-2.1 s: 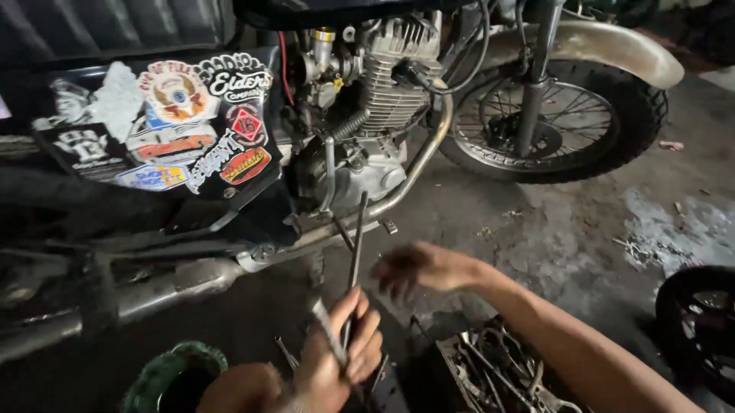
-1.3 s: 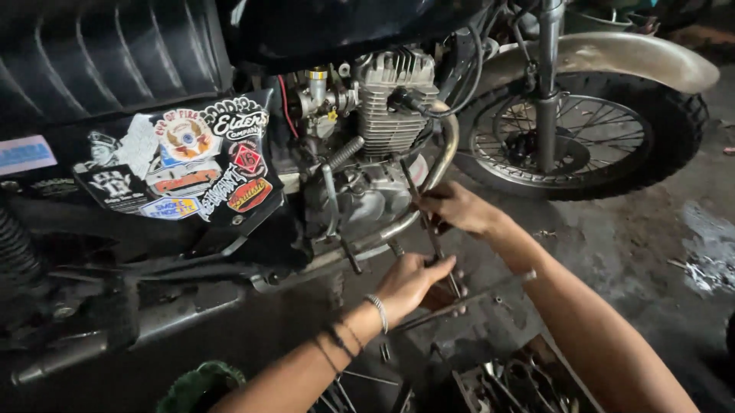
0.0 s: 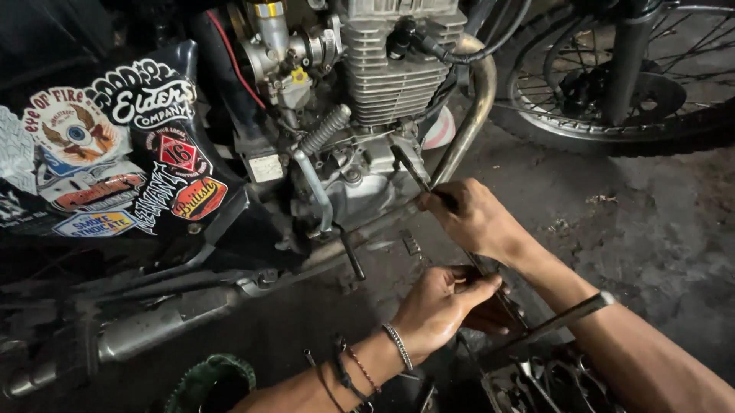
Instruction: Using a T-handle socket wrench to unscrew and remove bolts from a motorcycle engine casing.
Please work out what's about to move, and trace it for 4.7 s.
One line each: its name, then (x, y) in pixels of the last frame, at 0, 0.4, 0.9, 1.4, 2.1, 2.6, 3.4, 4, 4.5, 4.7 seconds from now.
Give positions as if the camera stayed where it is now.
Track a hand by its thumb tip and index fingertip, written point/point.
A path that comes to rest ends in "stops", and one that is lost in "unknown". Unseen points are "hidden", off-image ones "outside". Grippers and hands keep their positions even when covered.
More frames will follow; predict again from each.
left hand: (502, 279)/(503, 294) (506, 299)/(494, 307) (499, 302)/(501, 308) (501, 303)/(504, 303) (500, 303)/(498, 317) (496, 301)/(505, 310) (500, 302)/(506, 307) (495, 298)/(491, 309) (490, 306)/(488, 304) (488, 304)/(492, 299)
right hand: (422, 198)/(425, 221) (426, 206)/(443, 220) (454, 242)/(445, 260) (464, 227)/(453, 256) (443, 231)/(451, 264) (447, 232)/(452, 261) (455, 229)/(485, 250) (454, 241)/(449, 243) (448, 239)/(445, 251) (454, 242)/(444, 243)

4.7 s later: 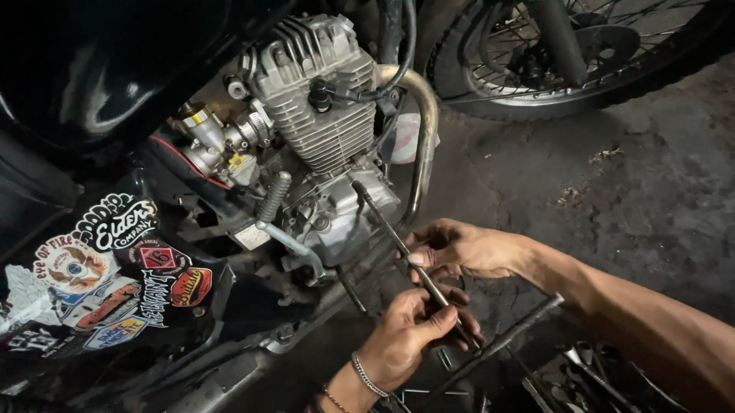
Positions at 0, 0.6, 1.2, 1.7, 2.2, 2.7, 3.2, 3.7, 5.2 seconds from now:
left hand: (458, 311)/(465, 304) (463, 309)/(472, 310) (472, 320)/(479, 303) (468, 319)/(477, 299) (468, 312)/(470, 303) (469, 314)/(481, 307) (468, 315)/(483, 308) (473, 314)/(478, 315) (462, 311)/(478, 306)
right hand: (411, 261)/(408, 262) (406, 260)/(421, 272) (407, 261)/(429, 270) (414, 263)/(431, 268) (418, 261)/(416, 270) (412, 264)/(422, 276) (413, 264)/(426, 280) (412, 257)/(421, 278) (411, 261)/(428, 266)

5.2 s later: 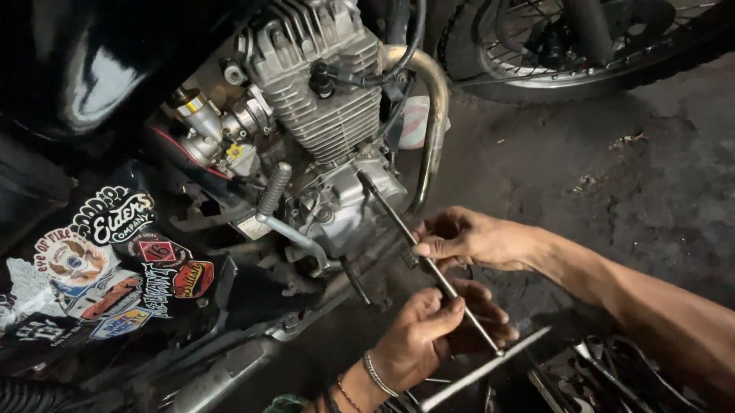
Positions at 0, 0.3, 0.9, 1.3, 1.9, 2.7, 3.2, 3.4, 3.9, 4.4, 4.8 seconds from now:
T-handle socket wrench: (436, 273) (432, 269) (430, 271) (428, 279) (423, 271) (426, 269) (419, 270) stops
left hand: (469, 305)/(486, 300) (466, 304)/(493, 281) (459, 300)/(473, 295) (465, 293)/(464, 301) (460, 299)/(479, 294) (455, 302)/(471, 293) (444, 300)/(457, 291) (446, 301)/(462, 293) (442, 300)/(457, 292) (436, 297)/(452, 290) (435, 295)/(453, 288)
right hand: (416, 252)/(435, 258) (414, 250)/(427, 270) (412, 253)/(404, 270) (417, 265)/(423, 252) (413, 259)/(405, 261) (408, 264)/(419, 245) (401, 248)/(404, 259) (392, 252)/(408, 269) (398, 259)/(399, 262) (405, 262)/(402, 255) (405, 262)/(397, 259)

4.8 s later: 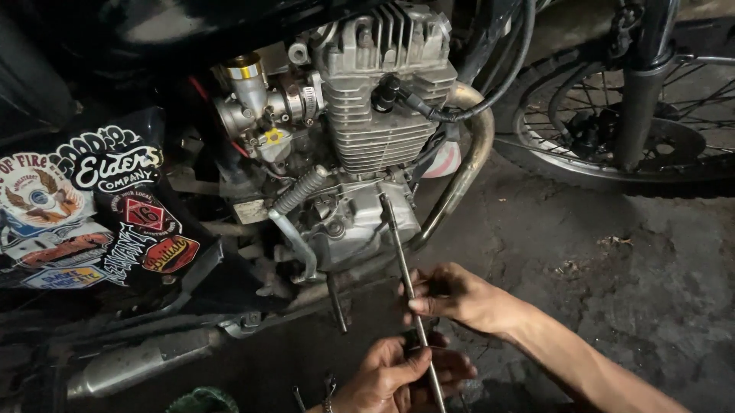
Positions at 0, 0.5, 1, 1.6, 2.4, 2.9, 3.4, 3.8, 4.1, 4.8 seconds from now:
T-handle socket wrench: (416, 315) (418, 316) (428, 322) (423, 314) (423, 320) (414, 321) (408, 334) outside outside outside
left hand: (432, 350)/(449, 347) (431, 355)/(446, 350) (438, 362)/(443, 363) (441, 348)/(448, 354) (446, 374)/(466, 346) (453, 374)/(476, 348) (422, 348)/(422, 385) outside outside outside
right hand: (410, 306)/(399, 297) (411, 305)/(414, 309) (420, 299)/(415, 318) (410, 291)/(384, 292) (419, 286)/(442, 290) (406, 319)/(414, 292) (428, 249)/(425, 273) (438, 231)/(428, 221) (407, 210)/(407, 193) (383, 200)/(392, 193)

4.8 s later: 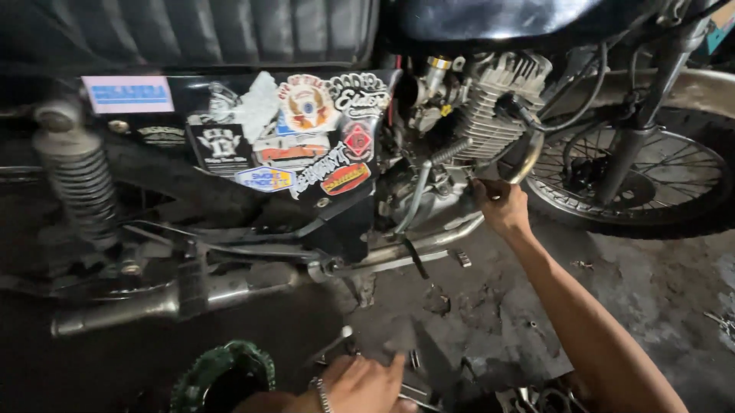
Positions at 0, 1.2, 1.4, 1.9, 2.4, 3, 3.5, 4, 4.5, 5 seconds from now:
T-handle socket wrench: (408, 398) (436, 392) (404, 391) (380, 360) (431, 323) (400, 335) (408, 338) (408, 339) (435, 335) (518, 252)
small metal bolt: hidden (472, 195) (483, 206) (512, 288) hidden hidden hidden hidden hidden hidden
left hand: (413, 408)/(400, 353) (424, 388)/(402, 338) (391, 398)/(372, 351) (335, 388)/(325, 363) (391, 342)/(390, 345) (373, 357)/(380, 368) (384, 356)/(388, 371) (384, 356)/(388, 370) (418, 356)/(419, 362) (526, 263)/(527, 261)
right hand: (477, 182)/(474, 181) (481, 202)/(475, 197) (491, 212)/(489, 212) (523, 292)/(541, 300) (462, 374)/(459, 365) (408, 358)/(428, 363) (410, 366)/(432, 370) (408, 368)/(428, 366) (423, 346)/(411, 344) (588, 343)/(537, 325)

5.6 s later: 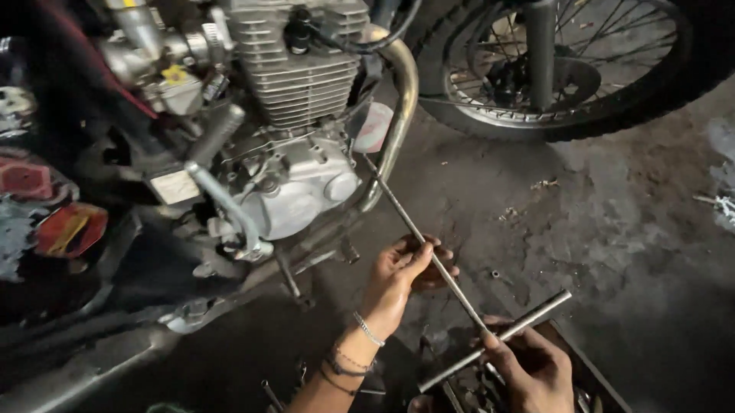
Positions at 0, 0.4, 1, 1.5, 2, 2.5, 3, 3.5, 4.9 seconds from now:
T-handle socket wrench: (434, 258) (422, 250) (418, 246) (419, 249) (422, 248) (424, 241) (426, 241) (427, 247) (429, 252)
left hand: (432, 247)/(437, 247) (421, 239)/(428, 241) (417, 236)/(425, 237) (417, 235)/(425, 237) (422, 240)/(428, 246) (434, 248)/(441, 251) (432, 246)/(444, 238) (426, 236)/(439, 235) (439, 257)/(454, 256)
right hand: (487, 336)/(483, 324) (475, 328)/(469, 316) (473, 320)/(464, 309) (473, 320)/(465, 310) (467, 316)/(464, 304) (456, 353)/(447, 299) (432, 387)/(413, 317) (453, 325)/(484, 271) (433, 360)/(459, 279)

